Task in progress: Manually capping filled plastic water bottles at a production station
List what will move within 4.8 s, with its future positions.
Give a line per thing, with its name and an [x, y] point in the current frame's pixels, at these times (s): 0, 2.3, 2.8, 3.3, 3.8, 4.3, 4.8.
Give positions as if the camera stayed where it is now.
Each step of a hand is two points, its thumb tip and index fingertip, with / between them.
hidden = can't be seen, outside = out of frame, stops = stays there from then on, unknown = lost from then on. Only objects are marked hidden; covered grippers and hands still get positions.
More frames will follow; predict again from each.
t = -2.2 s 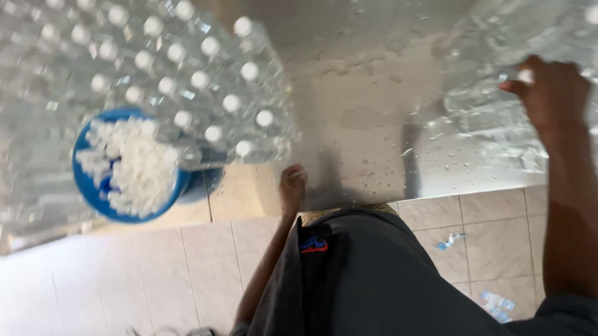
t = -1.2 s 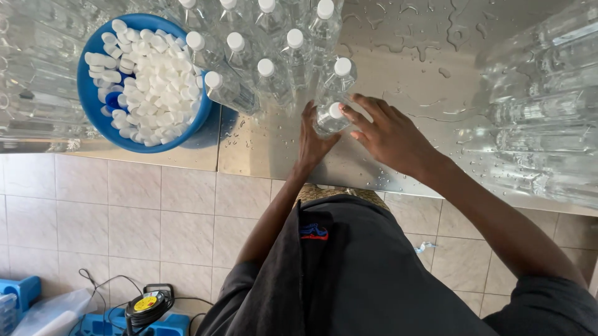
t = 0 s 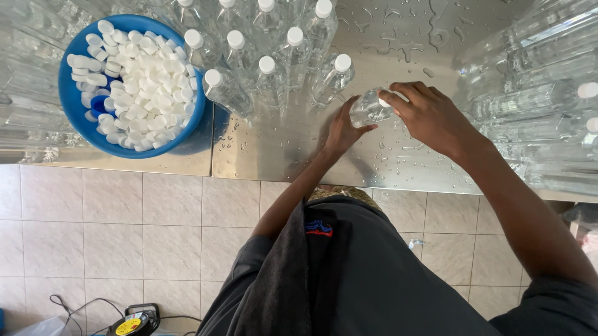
clear water bottle with white cap: [370, 108] hidden hidden [473, 163] outside outside outside

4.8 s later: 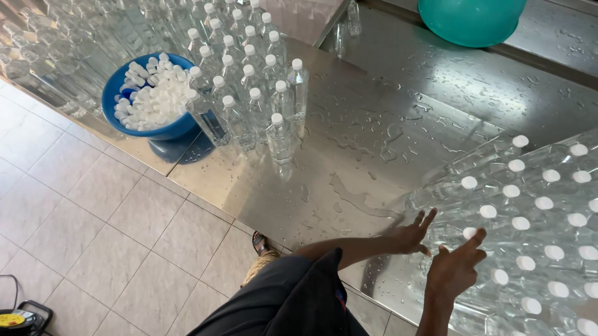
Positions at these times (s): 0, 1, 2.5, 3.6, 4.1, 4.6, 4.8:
clear water bottle with white cap: [280, 142] [280, 142] [278, 147] [287, 196] [289, 191] [261, 167] [251, 168]
left hand: [435, 257]/[434, 208] [414, 209]/[418, 178] [256, 171]/[255, 136] [280, 175]/[286, 187] [279, 183]/[290, 188] [243, 175]/[274, 175] [234, 170]/[265, 174]
right hand: [443, 249]/[482, 231] [438, 252]/[483, 187] [265, 150]/[296, 123] [320, 155]/[310, 148] [317, 143]/[310, 138] [313, 172]/[317, 166] [295, 142]/[298, 125]

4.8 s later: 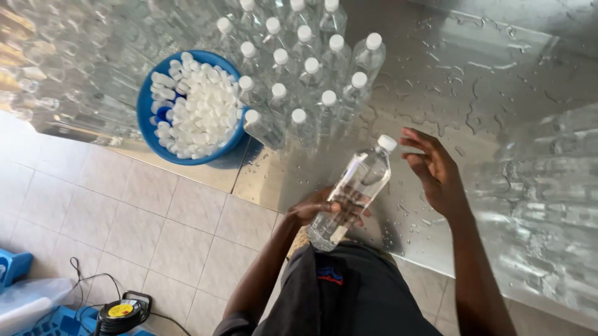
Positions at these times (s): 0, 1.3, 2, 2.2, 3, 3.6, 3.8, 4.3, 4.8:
clear water bottle with white cap: [351, 196] [382, 240] [430, 215] [480, 226] [519, 232] hidden hidden hidden hidden
clear water bottle with white cap: [302, 132] [302, 132] [302, 132] [302, 132] [302, 132] [308, 153] [317, 153] [346, 175] [363, 178]
left hand: [340, 210]/[365, 198] [364, 222]/[382, 255] [409, 233]/[427, 198] [439, 239]/[457, 202] [319, 148]/[292, 144] [323, 162]/[293, 138] [333, 165]/[305, 142] [350, 186]/[360, 169] [369, 188]/[368, 178]

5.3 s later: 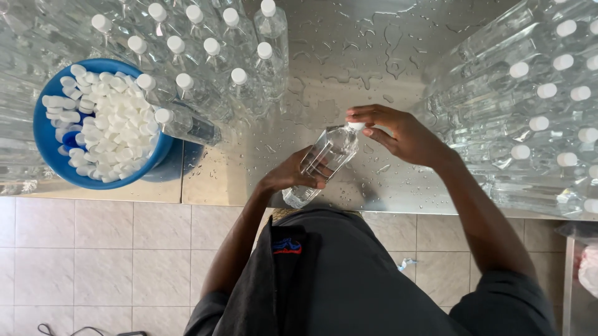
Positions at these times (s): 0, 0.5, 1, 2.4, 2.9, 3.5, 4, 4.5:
clear water bottle with white cap: [322, 165] [329, 174] [333, 183] [457, 157] hidden hidden hidden hidden
clear water bottle with white cap: [248, 95] [248, 95] [248, 95] [252, 111] [284, 147] [283, 153] [286, 175] [308, 198]
left hand: [324, 190]/[326, 164] [335, 204]/[334, 162] [352, 198]/[352, 178] [273, 114]/[245, 104] [273, 143]/[299, 138] [279, 155]/[304, 150] [275, 184]/[307, 174] [299, 183]/[320, 191]
right hand: [365, 131]/[351, 118] [381, 139]/[390, 148] [405, 159]/[403, 182] unknown

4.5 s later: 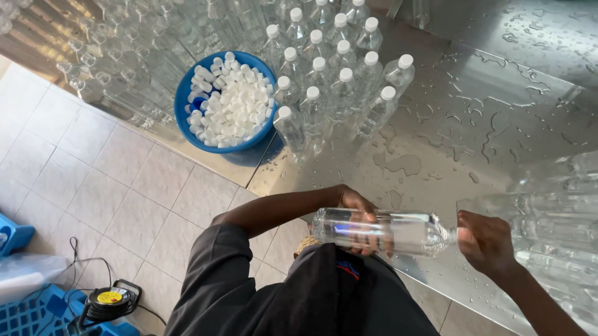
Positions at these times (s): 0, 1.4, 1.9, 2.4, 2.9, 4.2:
clear water bottle with white cap: [383, 233] [523, 240] hidden hidden hidden hidden
clear water bottle with white cap: [376, 115] [372, 111] [365, 147] [366, 173] [372, 172] [371, 203]
left hand: [374, 216]/[386, 234] [391, 125]/[353, 104] [371, 155]/[374, 147] [372, 176]/[384, 185] [373, 185]/[385, 184] [369, 217]/[360, 215]
right hand: [460, 232]/[470, 240] [538, 244]/[553, 238] [425, 229]/[432, 225] [414, 221]/[420, 221] [417, 160]/[420, 137] [440, 212]/[428, 223]

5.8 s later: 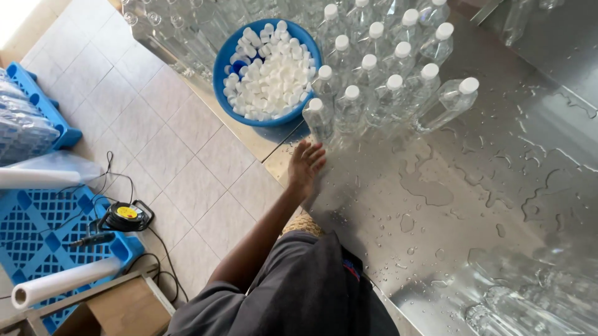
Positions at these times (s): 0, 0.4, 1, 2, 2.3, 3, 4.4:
clear water bottle with white cap: [320, 122] [320, 123] [350, 213] [354, 206] [355, 219] [359, 237] hidden
left hand: [302, 142]/[311, 145] [346, 137]/[307, 111] [341, 233]/[372, 208] [341, 223]/[371, 216] [337, 215]/[361, 234] [346, 259]/[372, 228] [349, 204]/[356, 181]

